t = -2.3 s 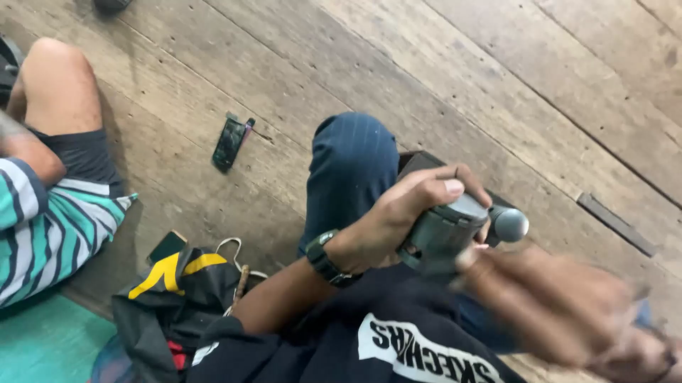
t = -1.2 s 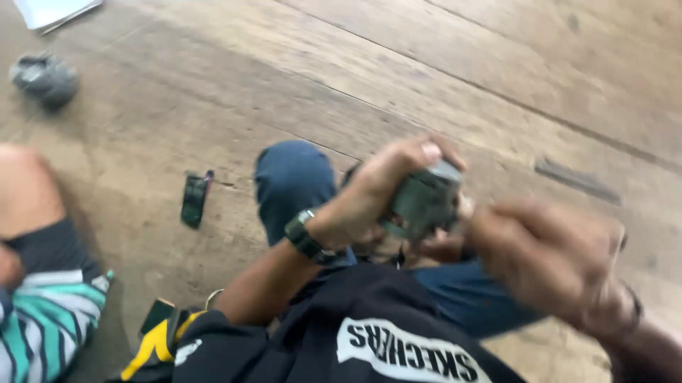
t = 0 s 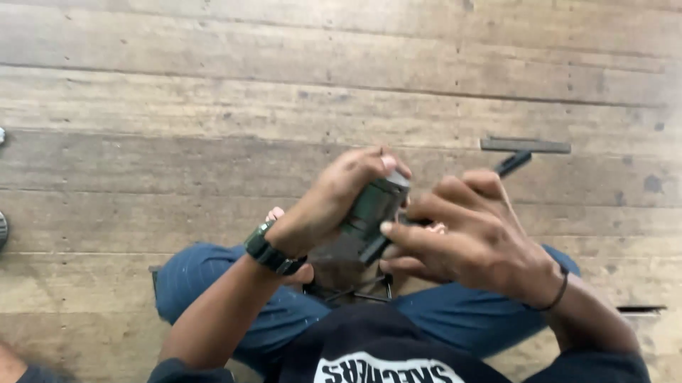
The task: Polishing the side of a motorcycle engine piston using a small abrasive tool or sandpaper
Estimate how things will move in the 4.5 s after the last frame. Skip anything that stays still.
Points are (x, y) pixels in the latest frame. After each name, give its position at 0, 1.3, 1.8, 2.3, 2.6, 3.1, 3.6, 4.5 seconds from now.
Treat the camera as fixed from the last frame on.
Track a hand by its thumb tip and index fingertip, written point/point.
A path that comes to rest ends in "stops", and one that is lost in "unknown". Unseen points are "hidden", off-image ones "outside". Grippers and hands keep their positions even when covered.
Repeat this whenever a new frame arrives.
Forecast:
grey metal engine piston: (376, 206) (390, 165) (420, 165) (434, 174) (430, 166) (406, 156) (407, 160) (407, 170)
small black wire brush: (442, 207) (466, 140) (457, 142) (468, 154) (480, 130) (455, 155) (413, 179) (429, 174)
left hand: (392, 162)/(409, 178) (418, 175)/(395, 144) (442, 169)/(431, 143) (448, 186)/(448, 119) (453, 188)/(444, 120) (409, 179)/(414, 121) (414, 176)/(417, 123) (409, 195)/(420, 133)
right hand: (380, 266)/(388, 230) (416, 171)/(425, 170) (470, 162)/(439, 166) (423, 168)/(440, 145) (428, 145)/(440, 135) (435, 158)/(432, 139) (417, 179)/(418, 189) (431, 176)/(433, 184)

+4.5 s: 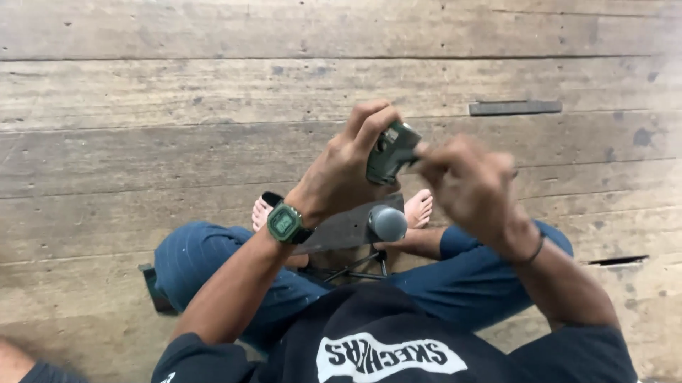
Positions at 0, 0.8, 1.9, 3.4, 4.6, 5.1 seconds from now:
small black wire brush: (416, 157) (404, 179) (419, 161) (417, 164) (418, 161) (421, 167)
right hand: (418, 159)/(420, 168) (390, 222)/(414, 193) (422, 162)/(425, 171) (415, 177)/(427, 168) stops

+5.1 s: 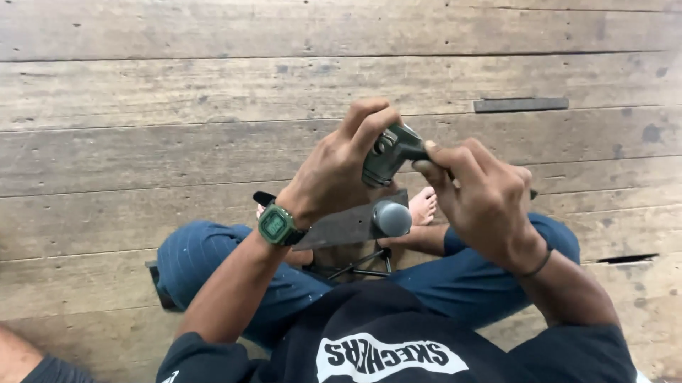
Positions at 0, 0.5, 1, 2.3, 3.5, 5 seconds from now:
small black wire brush: (424, 156) (415, 155) (408, 164) (394, 182) (391, 186) (405, 169)
left hand: (397, 177)/(405, 112) (396, 165)/(396, 110) (411, 174)/(399, 115) (407, 168)/(398, 118) (399, 165)/(396, 121) (411, 178)/(394, 116)
right hand: (420, 166)/(430, 155) (418, 164)/(426, 155) (427, 168)/(419, 169) (377, 240)/(403, 188) (377, 236)/(404, 187) (419, 180)/(417, 172)

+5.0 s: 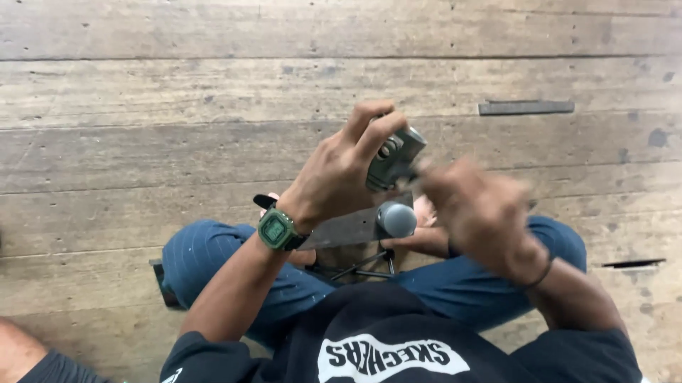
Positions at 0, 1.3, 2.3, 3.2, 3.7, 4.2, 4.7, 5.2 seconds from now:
small black wire brush: (413, 173) (426, 166) (408, 191) (413, 179) (398, 184) (398, 184) (406, 171) (414, 167)
left hand: (419, 183)/(404, 121) (400, 185)/(403, 125) (418, 189)/(401, 120) (404, 183)/(400, 124) (408, 179)/(400, 125) (409, 178)/(399, 124) (405, 175)/(397, 123) (393, 175)/(398, 122)
right hand: (427, 185)/(425, 177) (422, 182)/(440, 170) (386, 242)/(420, 192) (392, 250)/(425, 174) (381, 243)/(412, 194) (385, 246)/(415, 192) (390, 251)/(418, 189) (388, 251)/(425, 168)

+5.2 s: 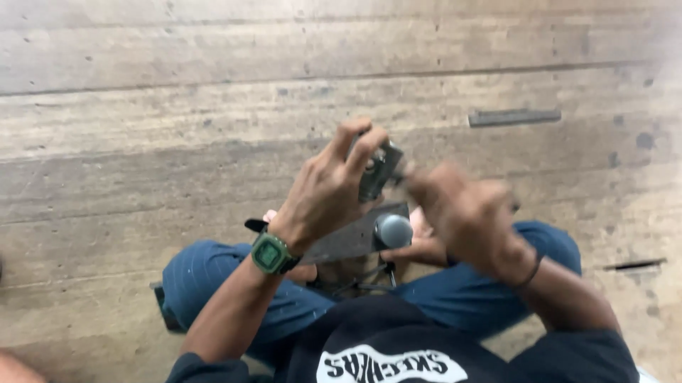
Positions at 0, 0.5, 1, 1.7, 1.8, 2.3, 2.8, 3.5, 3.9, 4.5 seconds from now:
grey metal engine piston: (380, 170) (380, 171) (379, 172) (378, 167) (380, 167) (380, 167) (377, 175) (374, 171) (361, 177) (380, 194)
small black wire brush: (402, 178) (405, 173) (410, 165) (401, 175) (406, 166) (395, 187) (392, 194) (432, 188) (435, 191) (443, 209)
left hand: (383, 186)/(384, 136) (396, 193)/(384, 137) (384, 183)/(382, 138) (401, 185)/(384, 133) (391, 175)/(385, 130) (399, 179)/(386, 130) (394, 187)/(381, 137) (401, 201)/(377, 132) (397, 209)/(363, 138) (417, 223)/(381, 159)
right hand: (381, 260)/(412, 178) (384, 253)/(416, 184) (410, 173)/(421, 165) (415, 182)/(431, 177) (417, 166)/(430, 162) (372, 248)/(399, 183) (375, 250)/(405, 193) (417, 197)/(425, 181) (419, 202)/(424, 178) (420, 219)/(426, 195)

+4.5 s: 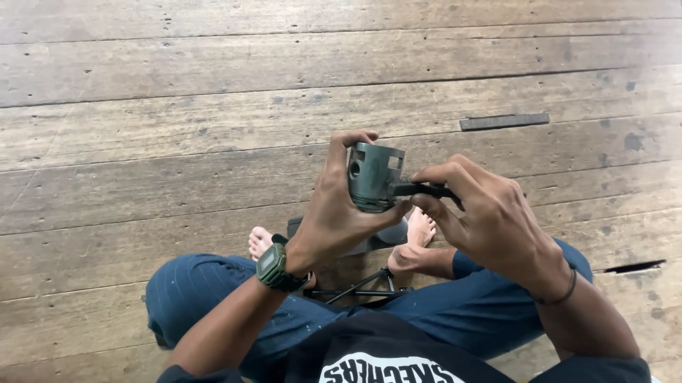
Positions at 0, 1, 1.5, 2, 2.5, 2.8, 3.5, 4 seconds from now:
grey metal engine piston: (375, 177) (396, 175) (399, 167) (403, 156) (400, 157) (395, 155) (389, 152) (385, 154)
small black wire brush: (439, 191) (471, 179) (479, 169) (477, 162) (469, 166) (455, 181) stops
left hand: (413, 204)/(375, 143) (441, 206)/(390, 150) (437, 189)/(396, 155) (444, 182)/(399, 151) (439, 178)/(396, 153) (440, 182)/(390, 150) (433, 191)/(379, 147) (431, 189)/(378, 148)
right hand: (416, 203)/(421, 179) (427, 203)/(454, 177) (432, 195)/(464, 167) (434, 188)/(463, 160) (425, 192)/(455, 171) (415, 199)/(451, 178) (396, 202)/(429, 179) (401, 196)/(436, 180)

